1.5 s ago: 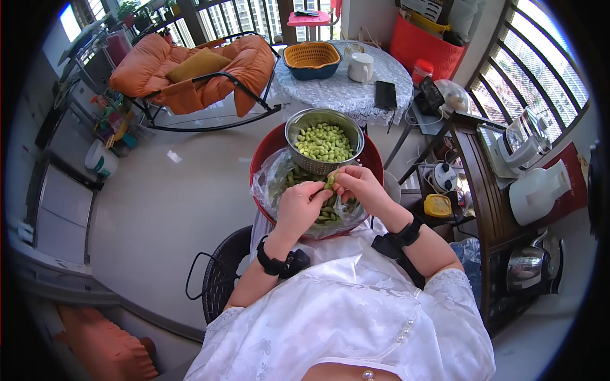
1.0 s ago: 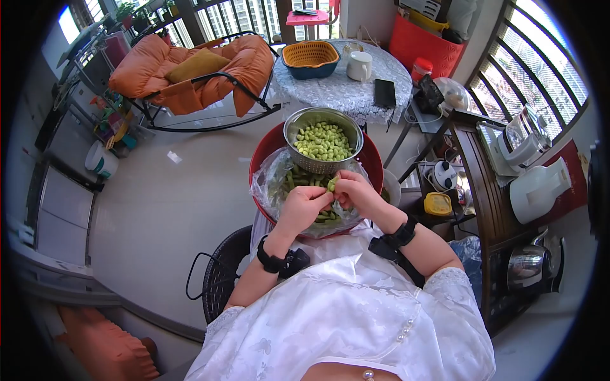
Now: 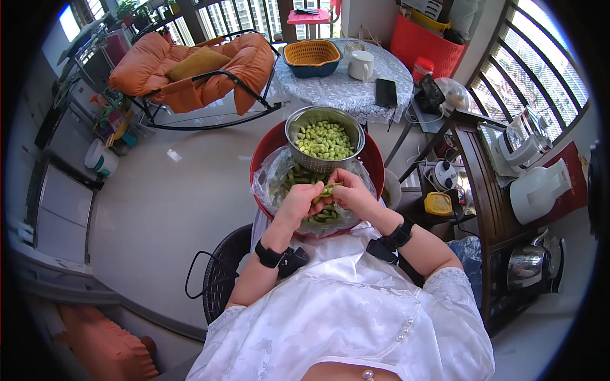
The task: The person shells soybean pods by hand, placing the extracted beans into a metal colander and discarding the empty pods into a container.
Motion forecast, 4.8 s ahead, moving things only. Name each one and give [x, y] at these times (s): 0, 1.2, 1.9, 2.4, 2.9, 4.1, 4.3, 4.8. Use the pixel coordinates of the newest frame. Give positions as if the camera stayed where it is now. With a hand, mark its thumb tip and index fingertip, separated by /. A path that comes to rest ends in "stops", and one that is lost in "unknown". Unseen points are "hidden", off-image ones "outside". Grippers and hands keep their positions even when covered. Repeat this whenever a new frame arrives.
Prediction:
green soybean pod: [326, 191] [329, 193] [321, 180] [323, 182] [324, 176] [332, 182] [337, 182] [338, 176]
left hand: [322, 182]/[328, 198] [326, 186]/[327, 200] [317, 176]/[322, 187] [322, 180]/[323, 191] [321, 179]/[325, 191] [323, 189]/[332, 187] [328, 191]/[329, 180] [327, 189]/[326, 186]
right hand: [331, 191]/[330, 184] [346, 147]/[349, 144] [326, 185]/[324, 174] [327, 187]/[325, 182] [355, 143]/[354, 139] [331, 190]/[328, 191] [333, 187]/[332, 188] [334, 174]/[333, 173]

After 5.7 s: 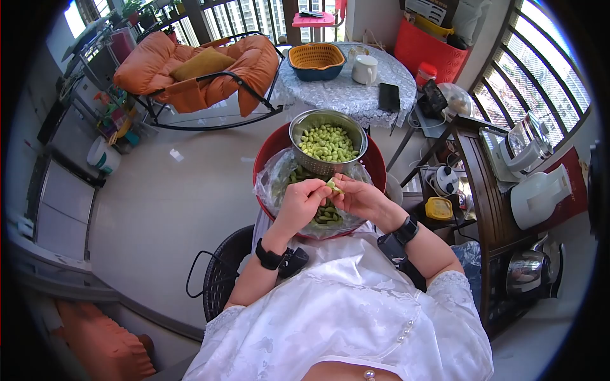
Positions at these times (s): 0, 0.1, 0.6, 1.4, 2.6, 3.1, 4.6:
green soybean pod: [333, 186] [332, 187] [325, 190] [324, 204] hidden hidden hidden
left hand: [328, 189]/[330, 192] [328, 189]/[329, 193] [322, 192]/[319, 199] [317, 208]/[314, 210] [306, 212]/[310, 201] [326, 204]/[328, 199] [326, 198]/[325, 195]
right hand: [337, 180]/[335, 179] [337, 179]/[336, 178] [332, 186]/[329, 181] [472, 215]/[468, 213] [390, 176]/[385, 176] [360, 178]/[352, 170] [389, 157]/[392, 155]

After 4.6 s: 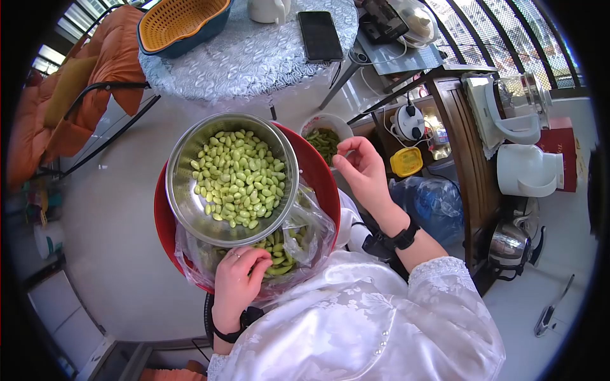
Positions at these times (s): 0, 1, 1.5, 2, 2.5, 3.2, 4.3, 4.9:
green soybean pod: hidden hidden hidden hidden [245, 258] [270, 273] [269, 264] [267, 264]
left hand: [267, 262]/[264, 257] [241, 254]/[238, 243] [246, 261]/[240, 241] [242, 263]/[236, 245] [238, 266]/[237, 256] [272, 290]/[265, 278] [273, 283]/[268, 283] [268, 280]/[264, 277]
right hand: [335, 159]/[340, 152] [258, 265]/[255, 259] [262, 267]/[261, 261] [260, 266]/[261, 260] [253, 274]/[256, 259] [275, 279]/[273, 267] [276, 264]/[278, 262] [272, 263]/[276, 262]

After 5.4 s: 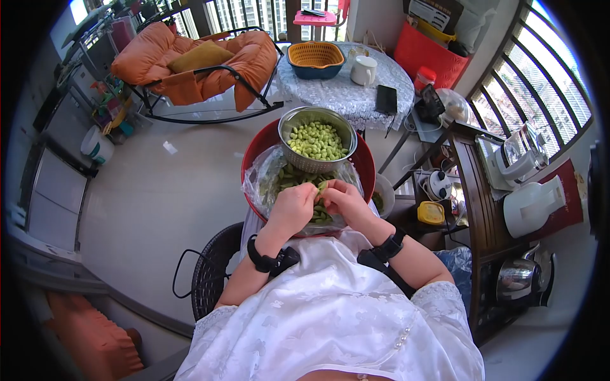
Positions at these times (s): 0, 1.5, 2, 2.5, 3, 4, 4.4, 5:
green soybean pod: [321, 189] [322, 192] [321, 189] [316, 194] [316, 195] [309, 187] [309, 191] [309, 197]
left hand: [314, 190]/[311, 197] [319, 203]/[322, 194] [318, 195]/[316, 188] [314, 188]/[309, 188] [315, 187]/[313, 185] [310, 187]/[310, 185] [309, 182]/[313, 180] [309, 184]/[312, 178]
right hand: [323, 193]/[323, 193] [319, 199]/[320, 197] [320, 192]/[318, 192] [315, 195]/[318, 188] [319, 196]/[321, 194] [332, 154]/[337, 146] [310, 202]/[314, 194] [319, 200]/[320, 192]

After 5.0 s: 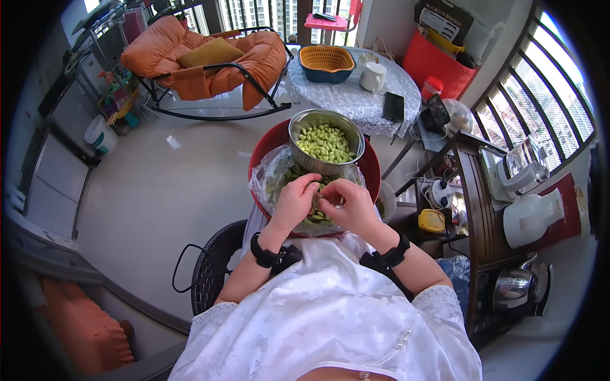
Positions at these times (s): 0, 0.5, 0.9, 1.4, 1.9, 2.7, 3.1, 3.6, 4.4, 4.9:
left hand: [316, 184]/[319, 179] [318, 185]/[323, 182] [317, 184]/[321, 180] [312, 178]/[320, 178] [308, 206]/[310, 199] [321, 188]/[320, 181] [325, 195]/[325, 183] [325, 197]/[326, 187] [323, 193]/[322, 187] [320, 189]/[321, 188]
right hand: [326, 201]/[328, 193] [355, 155]/[343, 153] [344, 147]/[344, 133] [320, 197]/[318, 185] [404, 169]/[407, 165] [343, 194]/[341, 197] [334, 189]/[330, 191] [334, 190]/[331, 193] [329, 192]/[328, 194] [327, 194]/[327, 195]

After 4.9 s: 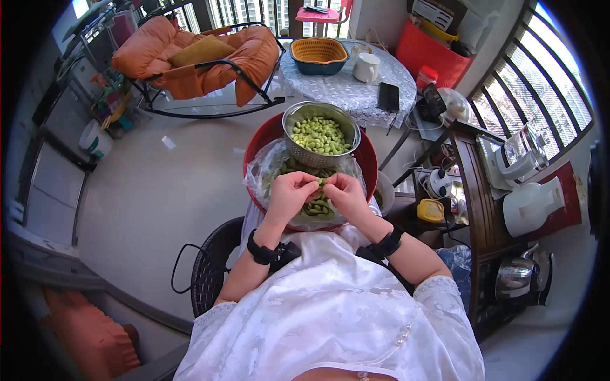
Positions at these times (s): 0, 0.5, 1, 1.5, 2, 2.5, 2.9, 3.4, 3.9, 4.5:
green soybean pod: [320, 183] [316, 189] [323, 190] [326, 195] [328, 195] [328, 196] [329, 195] [327, 196] [332, 198] [350, 172]
left hand: [316, 183]/[318, 181] [312, 181]/[314, 184] [317, 194]/[324, 184] [322, 191]/[325, 187] [321, 198]/[326, 188] [321, 195]/[323, 188] [322, 199]/[324, 188] [321, 201]/[324, 190] [328, 206]/[332, 192] [306, 150]/[304, 142]
right hand: [323, 188]/[324, 188] [323, 190]/[324, 192] [329, 190]/[334, 192] [329, 192]/[333, 195] [332, 191]/[334, 192] [331, 192]/[332, 194] [333, 191]/[334, 191] [332, 191]/[329, 196] [333, 195]/[333, 200] [358, 161]/[356, 165]

